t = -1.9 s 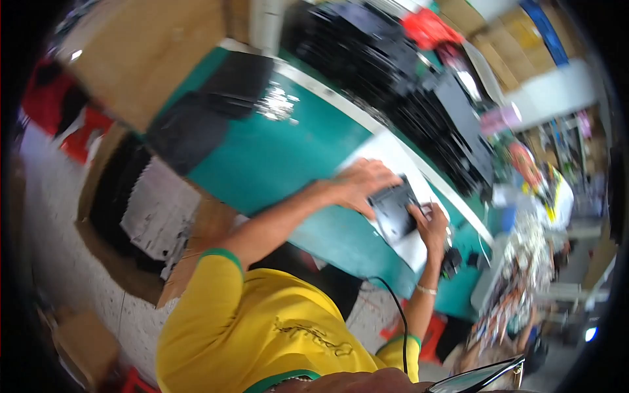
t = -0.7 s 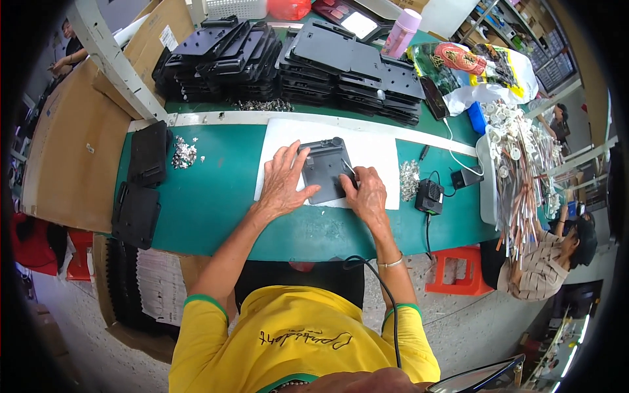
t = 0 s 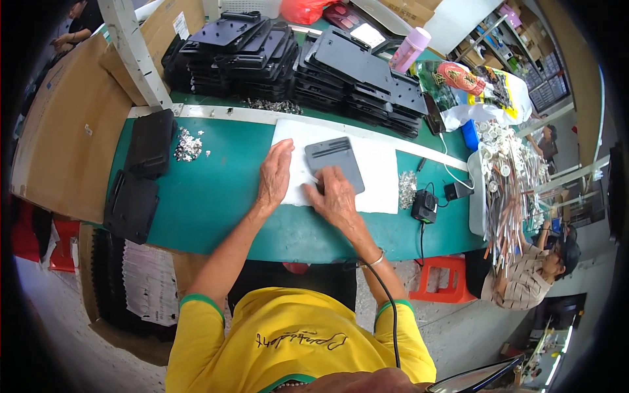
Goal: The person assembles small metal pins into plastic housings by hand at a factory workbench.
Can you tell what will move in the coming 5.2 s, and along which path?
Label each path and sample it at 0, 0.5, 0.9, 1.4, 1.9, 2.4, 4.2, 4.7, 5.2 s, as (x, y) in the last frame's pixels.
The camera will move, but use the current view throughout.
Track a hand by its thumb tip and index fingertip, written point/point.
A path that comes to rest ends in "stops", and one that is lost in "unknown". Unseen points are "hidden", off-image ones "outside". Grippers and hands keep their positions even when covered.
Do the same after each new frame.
thin metal pin tool: hidden hidden hidden (406, 164) (388, 163) (359, 161) (335, 152) (335, 157) (336, 161)
left hand: (287, 151)/(290, 142) (319, 186)/(311, 150) (316, 188)/(313, 151) (316, 187)/(314, 152) (313, 180)/(309, 150) (327, 180)/(332, 163) (316, 177)/(317, 155) stops
right hand: (315, 183)/(320, 178) (386, 162)/(377, 168) (383, 158)/(378, 162) (407, 170)/(410, 171) (401, 166)/(400, 165) (339, 175)/(336, 173) (346, 151)/(347, 148) (347, 156)/(345, 149) (343, 156)/(340, 147)

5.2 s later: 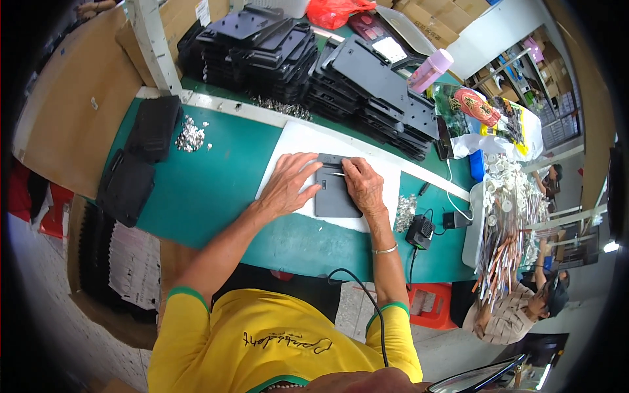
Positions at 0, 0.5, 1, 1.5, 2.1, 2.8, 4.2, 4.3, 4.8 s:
dark grey plastic housing: (336, 188) (332, 190) (329, 194) (332, 201) (324, 193) stops
thin metal pin tool: (339, 175) (338, 175) (363, 157) (349, 170) (345, 168) stops
left hand: (316, 188)/(319, 166) (330, 160)/(328, 148) (328, 163)/(327, 161) (334, 172)/(335, 168) (325, 170)/(330, 162) (326, 170)/(330, 162) (328, 168)/(328, 163) stops
right hand: (346, 171)/(345, 162) (343, 167)/(345, 159) (366, 164)/(365, 162) (347, 174)/(353, 174) (353, 174)/(355, 169) (347, 178)/(349, 179) (357, 177)/(358, 177) (357, 177)/(358, 178) (350, 179)/(351, 177)

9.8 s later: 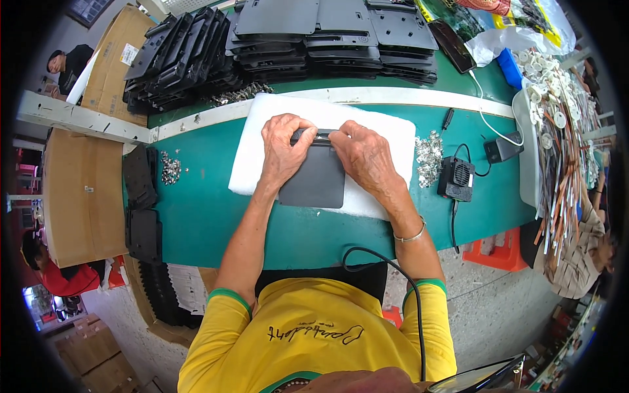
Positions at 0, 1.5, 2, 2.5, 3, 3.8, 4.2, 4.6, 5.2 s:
thin metal pin tool: (323, 136) hidden (341, 139) (331, 137) stops
left hand: (314, 132)/(311, 131) (317, 138)/(322, 123) (313, 140)/(321, 124) (311, 142)/(318, 128) unknown
right hand: (339, 143)/(341, 142) (338, 142)/(343, 144) (368, 153)/(365, 149) (350, 142)/(351, 143) stops

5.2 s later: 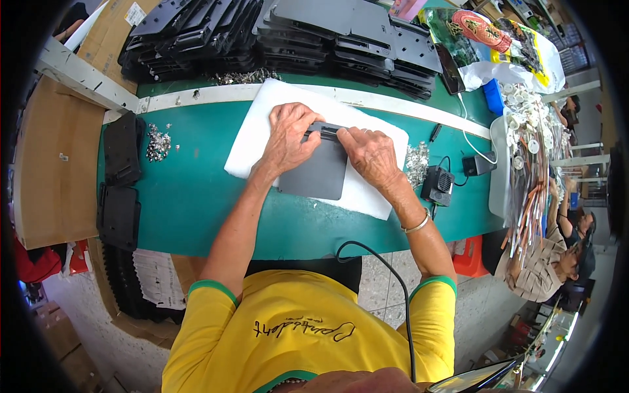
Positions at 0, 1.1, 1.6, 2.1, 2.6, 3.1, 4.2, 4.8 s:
thin metal pin tool: (331, 133) (334, 133) (348, 117) (345, 126) (355, 125) (245, 102) (358, 148) (334, 160)
small metal clip: hidden hidden hidden hidden hidden hidden (355, 153) (328, 169)
right hand: (348, 142)/(350, 141) (346, 144)/(351, 149) (351, 130)/(351, 125) (352, 136)/(351, 133) (356, 137)/(357, 133) (250, 111)/(250, 98) (356, 157)/(363, 154) (335, 173)/(337, 169)

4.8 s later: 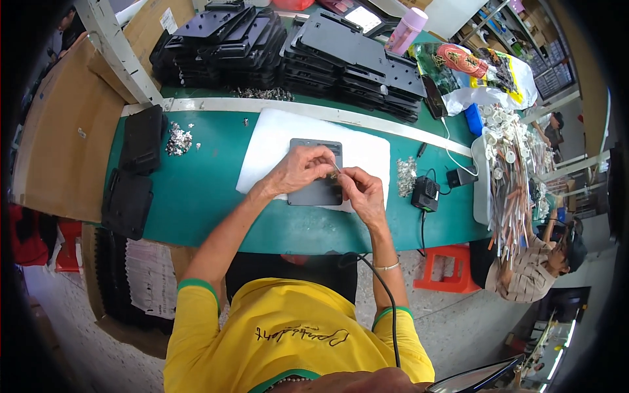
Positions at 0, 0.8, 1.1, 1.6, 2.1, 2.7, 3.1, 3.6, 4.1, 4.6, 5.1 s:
thin metal pin tool: (337, 168) (352, 145) (352, 142) (352, 139) (355, 139) (352, 140) (349, 143) (350, 146) (346, 141) (352, 142) (353, 147)
small metal clip: (332, 175) (347, 157) (348, 156) (350, 155) (352, 155) (348, 154) (346, 154) (341, 157) hidden hidden hidden
left hand: (329, 168)/(331, 166) (316, 157)/(319, 139) (319, 156)/(321, 140) (323, 157)/(323, 141) (324, 157)/(324, 141) (325, 157)/(323, 143) (323, 158)/(323, 143) (317, 160)/(323, 146) (329, 156)/(330, 150) stops
right hand: (338, 178)/(339, 176) (350, 155)/(353, 160) (350, 154)/(358, 159) (351, 154)/(359, 160) (353, 155)/(361, 159) (350, 155)/(358, 160) (347, 153)/(353, 164) (342, 155)/(346, 165) (338, 151)/(340, 163) (341, 152)/(341, 159) (343, 156)/(344, 159)

